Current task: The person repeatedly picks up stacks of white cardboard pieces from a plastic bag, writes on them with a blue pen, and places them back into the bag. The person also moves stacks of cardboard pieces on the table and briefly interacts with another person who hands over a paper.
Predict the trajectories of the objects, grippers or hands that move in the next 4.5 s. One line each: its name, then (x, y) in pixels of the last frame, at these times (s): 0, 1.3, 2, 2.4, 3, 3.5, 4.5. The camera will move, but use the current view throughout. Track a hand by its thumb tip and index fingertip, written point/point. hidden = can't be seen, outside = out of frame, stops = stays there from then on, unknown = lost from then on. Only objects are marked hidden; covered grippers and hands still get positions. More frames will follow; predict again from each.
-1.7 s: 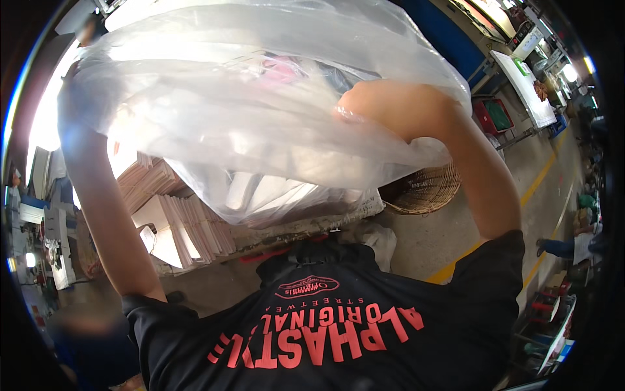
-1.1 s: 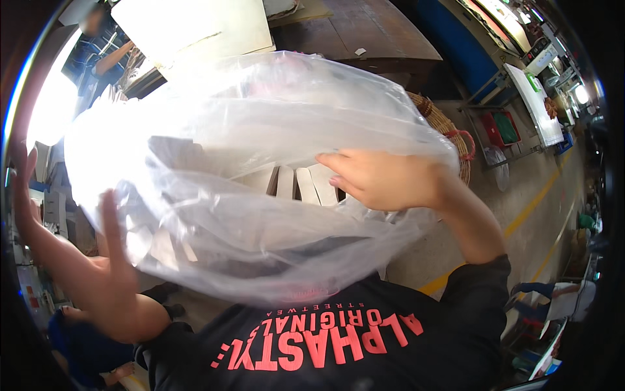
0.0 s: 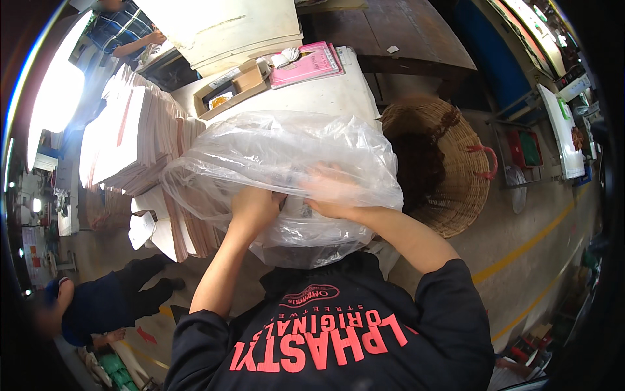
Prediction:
clear plastic bag: (293, 181) (172, 219) (172, 219) (268, 191) (282, 190) stops
banded stack of white cardboard pieces: (122, 135) (139, 142) (200, 168) (281, 212) (279, 215) (255, 216) (270, 217)
blue ballpoint pen: hidden hidden hidden hidden hidden (395, 114) (267, 187)
blue pen cap: hidden hidden hidden hidden hidden (353, 131) (237, 219)
left hand: (281, 193)/(275, 179) (169, 267)/(166, 257) (211, 253)/(224, 210) (236, 222)/(246, 197) (254, 196)/(262, 190) (257, 224)/(243, 197) (261, 224)/(246, 223)
right hand: (309, 199)/(303, 187) (158, 159)/(126, 137) (237, 214)/(219, 130) (338, 182)/(330, 177) (348, 154)/(348, 154) (348, 131)/(359, 119) (237, 192)/(249, 187)

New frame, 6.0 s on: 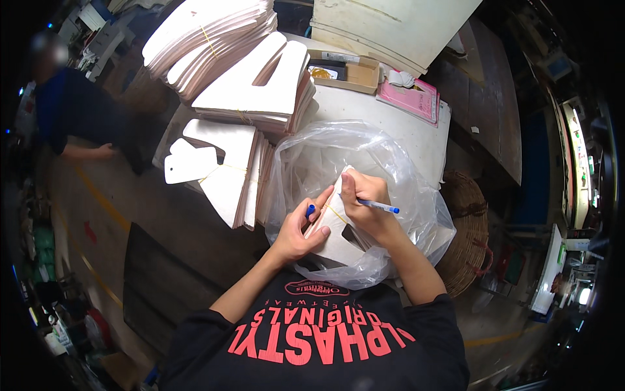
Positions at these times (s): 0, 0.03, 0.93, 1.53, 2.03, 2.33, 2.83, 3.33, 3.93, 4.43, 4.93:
blue ballpoint pen: (371, 203) (371, 203) (374, 198) (373, 197) (374, 197) (373, 196) (373, 196) (374, 196) (396, 196) (399, 234) (362, 228)
left hand: (327, 227)/(309, 219) (327, 227)/(309, 219) (326, 225)/(316, 220) (326, 226)/(315, 218) (326, 226)/(315, 218) (326, 225)/(315, 217) (327, 225)/(315, 218) (327, 225)/(315, 217) (320, 221)/(309, 216) (320, 222)/(308, 204) (330, 226)/(315, 210)
right hand: (340, 175)/(350, 190) (341, 174)/(351, 190) (346, 170)/(353, 184) (346, 169)/(353, 184) (346, 169)/(353, 183) (348, 167)/(353, 184) (346, 169)/(353, 185) (345, 169)/(353, 185) (367, 170)/(363, 189) (375, 219)/(374, 210) (353, 238)/(372, 213)

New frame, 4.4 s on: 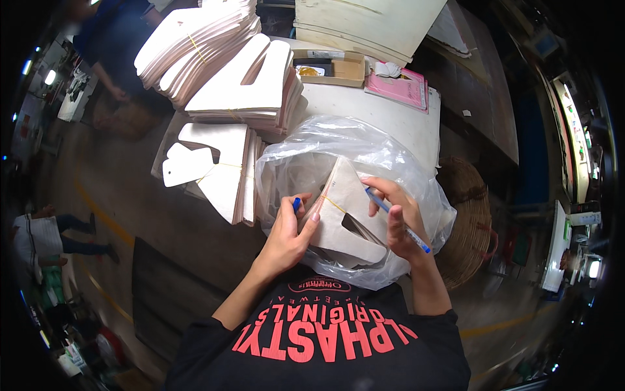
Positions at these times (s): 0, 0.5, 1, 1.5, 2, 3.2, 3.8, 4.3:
clear plastic bag: (352, 198) (352, 198) (365, 202) (348, 222) (349, 219) (342, 194) (353, 195) (349, 190)
banded stack of white cardboard pieces: (344, 213) (343, 214) (387, 221) (374, 231) (334, 191) (353, 191) (342, 187) (327, 191)
blue ballpoint pen: (396, 219) (361, 220) (425, 244) (425, 203) (344, 229) (381, 195) (372, 236) (371, 188)
blue pen cap: (297, 204) (306, 205) (311, 241) (318, 296) (291, 124) (358, 162) (373, 167) (164, 124)
left hand: (318, 216)/(305, 200) (328, 220)/(312, 205) (330, 223)/(333, 205) (299, 304)/(293, 292) (314, 177)/(288, 137) (349, 203)/(350, 160) (352, 198)/(358, 166) (183, 126)/(177, 125)
right hand: (370, 206)/(369, 198) (352, 231)/(369, 204) (408, 240)/(433, 219) (394, 216)/(413, 200) (339, 224)/(357, 218) (397, 190)/(397, 170) (371, 233)/(379, 226) (341, 157)/(370, 155)

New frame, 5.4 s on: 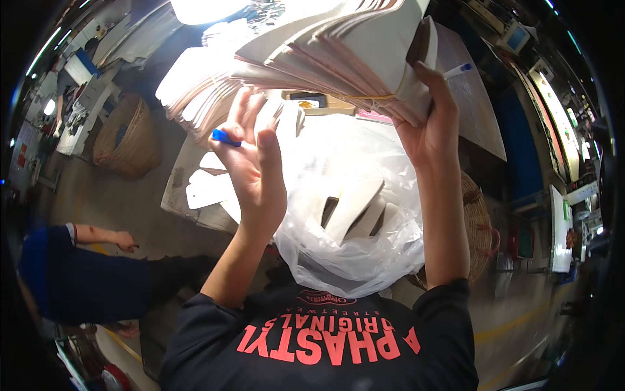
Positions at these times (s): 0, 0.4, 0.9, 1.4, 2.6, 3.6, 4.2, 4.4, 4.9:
banded stack of white cardboard pieces: (347, 54) (347, 194) (344, 230) (341, 229) (343, 228) (341, 228) (340, 227) (340, 226) (339, 220)
blue ballpoint pen: (449, 74) (506, 224) (411, 215) (394, 221) (394, 221) (390, 221) (391, 220) (397, 218) (445, 234)
blue pen cap: (226, 138) (283, 148) (334, 177) (336, 179) (337, 182) (336, 182) (335, 182) (335, 182) (303, 171)
left hand: (271, 135)/(244, 127) (316, 171)/(321, 151) (356, 207)/(336, 189) (353, 207)/(336, 191) (352, 211)/(336, 193) (350, 211)/(334, 194) (350, 211)/(334, 194) (349, 211)/(333, 194) (322, 203)/(304, 179)
right hand: (417, 66)/(398, 55) (508, 189)/(480, 181) (412, 180)/(385, 200) (380, 180)/(373, 203) (379, 178)/(375, 201) (375, 179)/(372, 202) (381, 178)/(371, 199) (389, 177)/(375, 201) (454, 213)/(410, 228)

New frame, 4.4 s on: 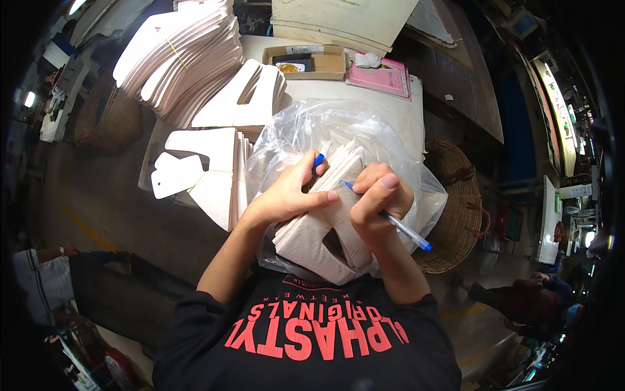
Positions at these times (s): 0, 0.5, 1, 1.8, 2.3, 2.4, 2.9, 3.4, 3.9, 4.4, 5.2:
clear plastic bag: (342, 184) (342, 184) (366, 211) (366, 191) (366, 191) (363, 197) (340, 200) (379, 207) (400, 210) (369, 202) (354, 207)
banded stack of white cardboard pieces: (322, 218) (322, 215) (315, 201) (394, 214) (372, 215) (379, 219) (382, 221) (370, 208) (360, 194) (372, 222) (372, 222)
blue ballpoint pen: (389, 216) (441, 234) (413, 269) (421, 235) (383, 231) (387, 242) (389, 252) (451, 294) (482, 303) (492, 286) (459, 284)
blue pen cap: (318, 161) (279, 152) (230, 173) (289, 227) (308, 205) (338, 224) (360, 256) (419, 226) (397, 188) (332, 99) (223, 85)
left hand: (334, 196)/(316, 174) (300, 193)/(281, 161) (268, 190)/(244, 174) (327, 236)/(310, 224) (326, 212)/(325, 209) (338, 234)/(340, 227) (361, 271)/(346, 261) (402, 232)/(405, 221) (383, 241)/(398, 223) (359, 135)/(344, 128) (236, 123)/(212, 91)
right hand: (383, 168)/(364, 191) (455, 214)/(403, 222) (406, 259)/(410, 256) (399, 234)/(413, 205) (373, 231)/(392, 214) (379, 243)/(399, 221) (383, 255)/(394, 237) (427, 287)/(455, 281) (456, 301)/(487, 286) (471, 299)/(490, 261) (431, 282)/(457, 256)

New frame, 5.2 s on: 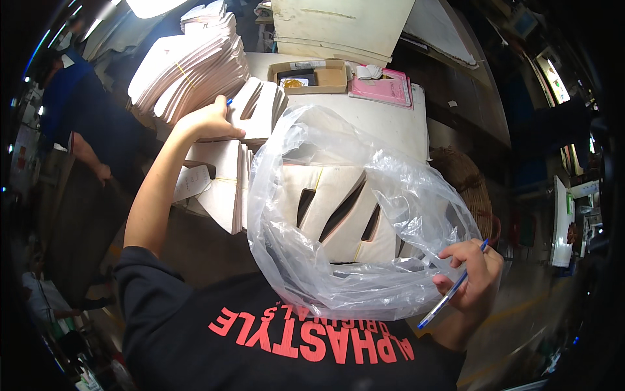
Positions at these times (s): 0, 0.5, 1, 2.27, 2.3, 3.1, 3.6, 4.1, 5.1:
clear plastic bag: (356, 215) (350, 220) (343, 214) (348, 214) (342, 218) stops
banded stack of white cardboard pieces: (252, 109) (254, 109) (261, 103) (365, 199) (359, 209) (320, 221) stops
blue ballpoint pen: (453, 285) (447, 283) (442, 279) (474, 338) (478, 339) (362, 192) (350, 187) (349, 191) (353, 184)
blue pen cap: (229, 102) (232, 98) (244, 75) hidden hidden (282, 179) stops
left hand: (242, 137)/(220, 108) (254, 138)/(225, 96) (270, 111)/(240, 80) (380, 141)/(389, 96) (381, 167)/(389, 130) (307, 194)/(307, 169) (304, 193)/(297, 185) (304, 193)/(294, 188) (305, 193)/(292, 189)
right hand: (423, 283)/(452, 258) (416, 279)/(448, 260) (414, 276)/(444, 260) (463, 334)/(467, 304) (475, 343)/(471, 309) (318, 165)/(331, 185) (311, 162)/(328, 180) (310, 164)/(330, 181) (310, 160)/(330, 174)

